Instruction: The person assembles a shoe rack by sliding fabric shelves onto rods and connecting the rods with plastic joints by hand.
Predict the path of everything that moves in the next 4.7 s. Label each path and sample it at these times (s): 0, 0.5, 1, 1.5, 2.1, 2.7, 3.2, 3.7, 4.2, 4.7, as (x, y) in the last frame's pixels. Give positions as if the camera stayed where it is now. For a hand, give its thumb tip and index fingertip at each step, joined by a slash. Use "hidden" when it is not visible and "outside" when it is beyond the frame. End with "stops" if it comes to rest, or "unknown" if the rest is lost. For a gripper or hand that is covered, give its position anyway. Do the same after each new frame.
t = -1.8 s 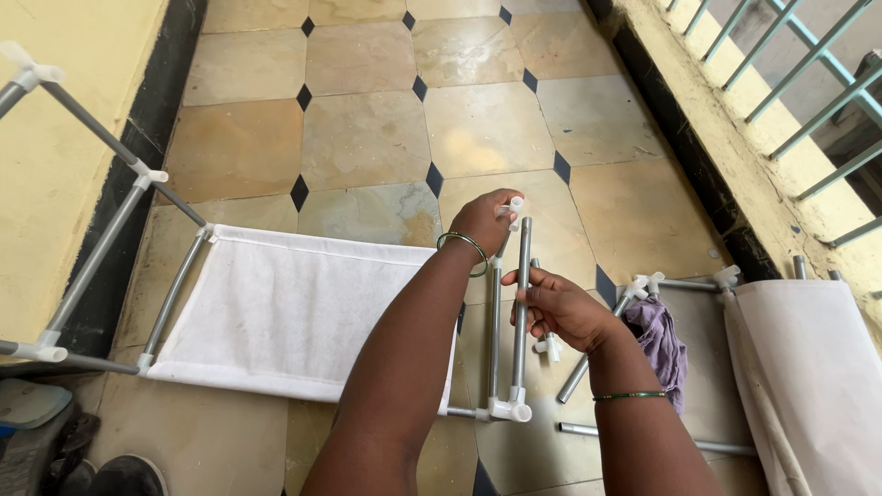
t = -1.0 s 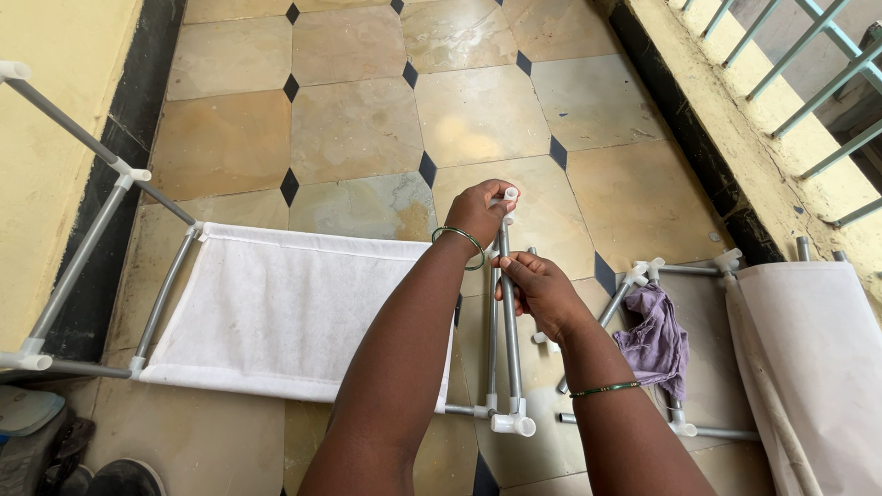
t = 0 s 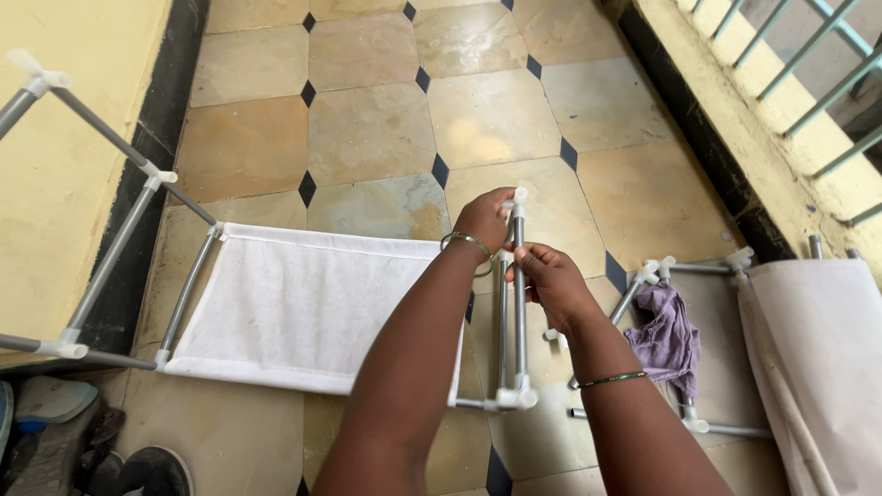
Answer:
short grey metal rod: (520, 296) (545, 278) (531, 246) (524, 244) (522, 240) (518, 235) (517, 236) (519, 227) (505, 211) (510, 219)
partly assembled shoe rack with white shelf: (320, 311) (336, 320) (326, 314) (322, 308) (329, 307) (321, 305) (317, 309) (319, 307) (324, 305) (324, 298)
left hand: (501, 212)/(512, 194) (557, 397)/(556, 359) (554, 346)/(551, 331) (546, 337)/(546, 324) (542, 333)/(538, 321) (545, 333)/(533, 310) (545, 324)/(525, 305) (532, 312)/(528, 300) (511, 289)/(506, 282) (525, 294)/(518, 285)
right hand: (521, 251)/(505, 253) (558, 265)/(534, 263) (546, 279)/(532, 280) (543, 273)/(527, 272) (533, 273)/(522, 270) (540, 269)/(524, 267) (529, 272)/(518, 277) (545, 275)/(526, 270) (641, 278)/(636, 262) (551, 278)/(540, 264)

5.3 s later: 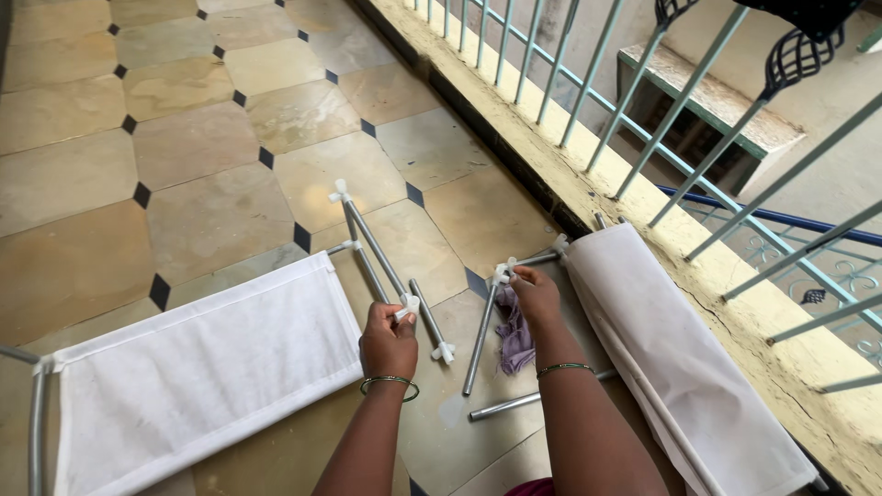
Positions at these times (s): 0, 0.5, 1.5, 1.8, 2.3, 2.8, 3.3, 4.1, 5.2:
short grey metal rod: (376, 248) (370, 243) (377, 291) stops
stained white fabric shelf on two rods: (675, 361) (675, 361) (623, 296) (545, 226) hidden outside outside outside outside
grey rod frame section with white joints: hidden hidden (813, 411) outside (699, 303) (455, 206) (512, 383) (497, 331) (458, 332)
white plastic connector: (561, 244) (561, 244) (508, 79) outside outside outside outside outside outside
partly assembled shoe rack with white shelf: (207, 372) (204, 372) (186, 432) stops
left hand: (412, 318)/(399, 313) (401, 315)/(388, 312) (395, 334)/(369, 301) (287, 378)/(275, 352) (311, 356)/(294, 323) outside outside outside (67, 376)/(57, 349)
right hand: (510, 277)/(512, 269) (536, 328)/(539, 307) (589, 226)/(585, 196) (627, 124)/(613, 67) (300, 84)/outside (64, 454)/outside (327, 364)/(298, 276) (414, 233)/(408, 221) (454, 210)/(412, 181)

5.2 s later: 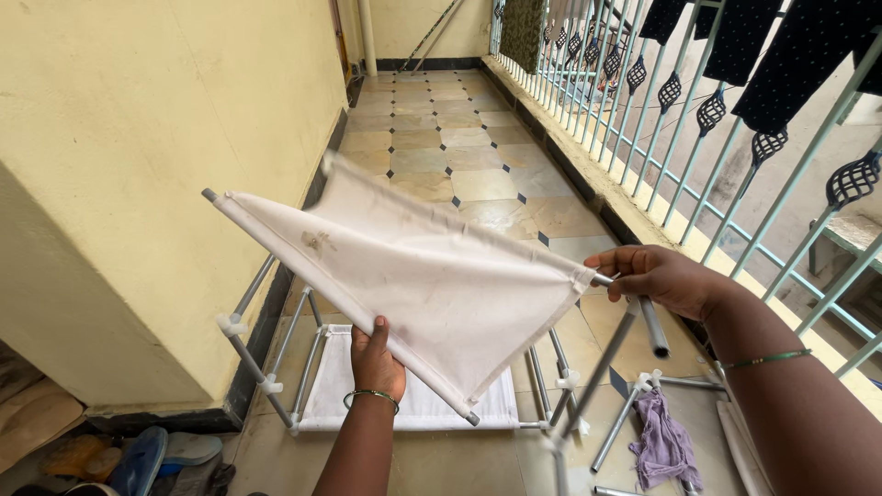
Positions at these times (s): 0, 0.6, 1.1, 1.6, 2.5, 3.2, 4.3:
stained white fabric shelf on two rods: (427, 289) (481, 299) (399, 300) (440, 287) (469, 293) (463, 272) (403, 306)
grey rod frame section with white joints: (599, 369) (606, 352) (589, 345) (597, 358) (638, 344) (674, 343) (598, 408)
white plastic connector: (329, 161) (292, 140) (233, 184) (269, 179) (315, 194) (331, 170) (260, 205)
left hand: (385, 317)/(377, 306) (463, 357)/(418, 344) (542, 273)/(544, 272) (548, 261)/(547, 261) (577, 263)/(569, 257) (590, 258)/(581, 253) (515, 301)/(518, 299)
right hand: (615, 286)/(589, 265) (624, 280)/(606, 241) (602, 276)/(591, 232) (622, 270)/(606, 257) (644, 271)/(641, 259) (676, 279)/(679, 270) (571, 332)/(564, 294)

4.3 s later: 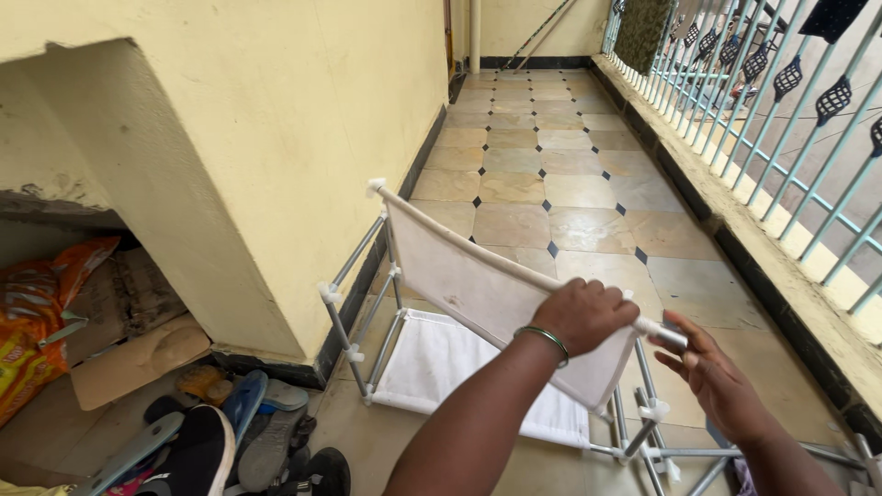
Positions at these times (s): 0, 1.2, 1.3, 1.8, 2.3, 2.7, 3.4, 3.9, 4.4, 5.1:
stained white fabric shelf on two rods: (496, 300) (553, 347) (556, 355) (576, 316) (559, 301) (562, 314) (582, 324) (639, 309) (617, 324) (706, 197)
white plastic connector: (376, 186) (394, 189) (406, 194) (418, 179) (400, 150) (401, 166) (403, 190) (426, 173) (529, 252) (649, 344)
left hand: (618, 314)/(621, 313) (390, 196)/(394, 183) (382, 186)/(394, 184) (414, 173)/(418, 169) (400, 133)/(406, 135) (387, 177)/(393, 176) (391, 181)/(394, 180) (435, 176)/(439, 154) (401, 196)/(405, 193) (641, 345)/(656, 345)
right hand: (680, 359)/(673, 316) (736, 385)/(731, 383) (741, 392)/(738, 389) (765, 374)/(768, 372) (781, 351)/(777, 334) (764, 350)/(765, 328) (788, 360)/(783, 332) (873, 324)/(867, 314) (838, 312)/(837, 306) outside

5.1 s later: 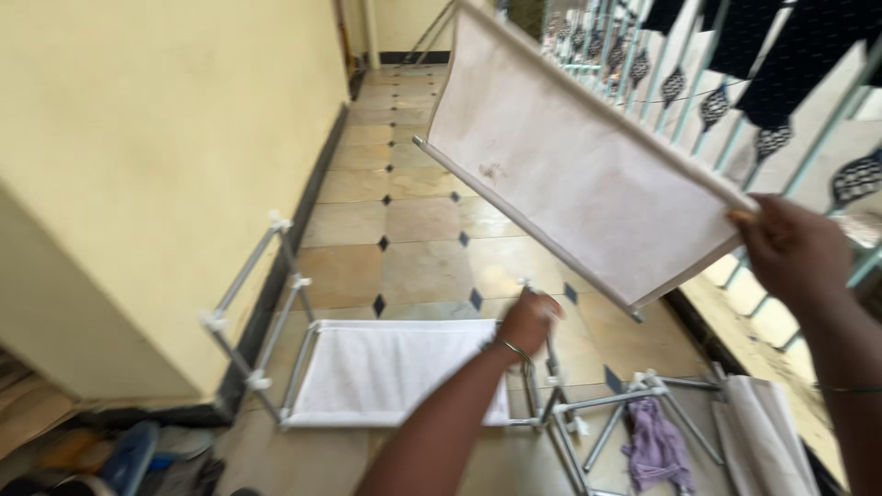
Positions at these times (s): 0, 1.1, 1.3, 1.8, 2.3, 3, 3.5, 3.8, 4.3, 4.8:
stained white fabric shelf on two rods: (579, 172) (506, 291) (444, 334) (381, 289) (356, 291) (373, 301) (405, 356) (404, 348) (424, 340) (412, 298)
white plastic connector: (551, 314) hidden hidden hidden hidden (541, 347) stops
left hand: (545, 316)/(558, 313) (412, 278)/(397, 275) (349, 276)/(371, 270) (380, 280)/(375, 263) (406, 293)/(379, 270) (258, 358)/(264, 362) (316, 366)/(314, 363) (317, 365)/(311, 347) (292, 368)/(299, 344) (327, 301)/(299, 265)
right hand: (736, 219)/(746, 202) (635, 311)/(629, 311) (588, 375)/(586, 350) (474, 385)/(465, 341) (423, 300)/(420, 274) (401, 325)/(382, 315) (403, 378)/(387, 367) (389, 373)/(386, 362) (399, 359)/(383, 352) (420, 345)/(401, 341)

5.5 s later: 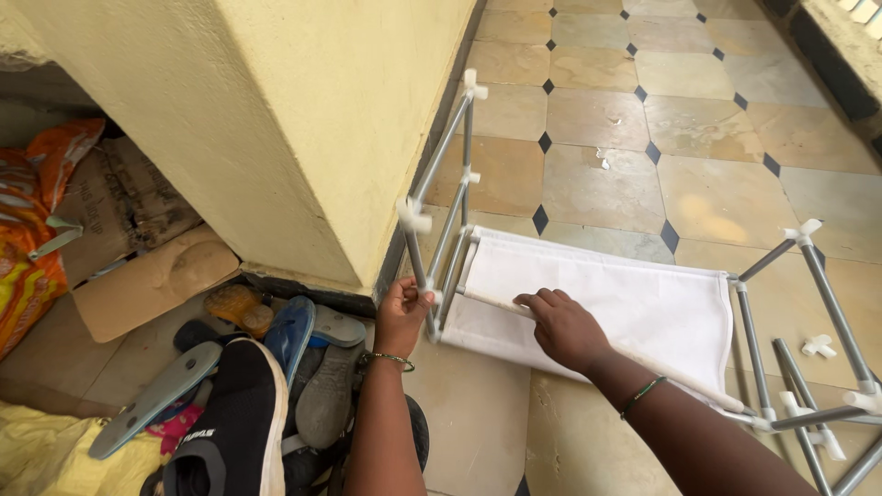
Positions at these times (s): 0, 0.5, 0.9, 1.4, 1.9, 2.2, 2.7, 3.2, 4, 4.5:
stained white fabric shelf on two rods: (599, 306) (594, 307) (601, 309) (603, 312) (601, 312) (599, 320) (597, 321) (597, 325) (612, 344) (643, 360)
left hand: (433, 297)/(425, 281) (440, 298)/(432, 283) (440, 299)/(431, 283) (439, 303)/(430, 283) (438, 305)/(433, 279) (439, 304)/(441, 294) (441, 305)/(441, 300) (444, 303)/(443, 297) (404, 312)/(361, 267) (753, 335)/(752, 306)
right hand: (539, 324)/(521, 302) (514, 325)/(498, 303) (521, 322)/(496, 303) (529, 323)/(496, 300) (526, 319)/(494, 295) (514, 318)/(488, 297) (501, 320)/(495, 305) (495, 321)/(493, 309) (638, 359)/(613, 320) outside

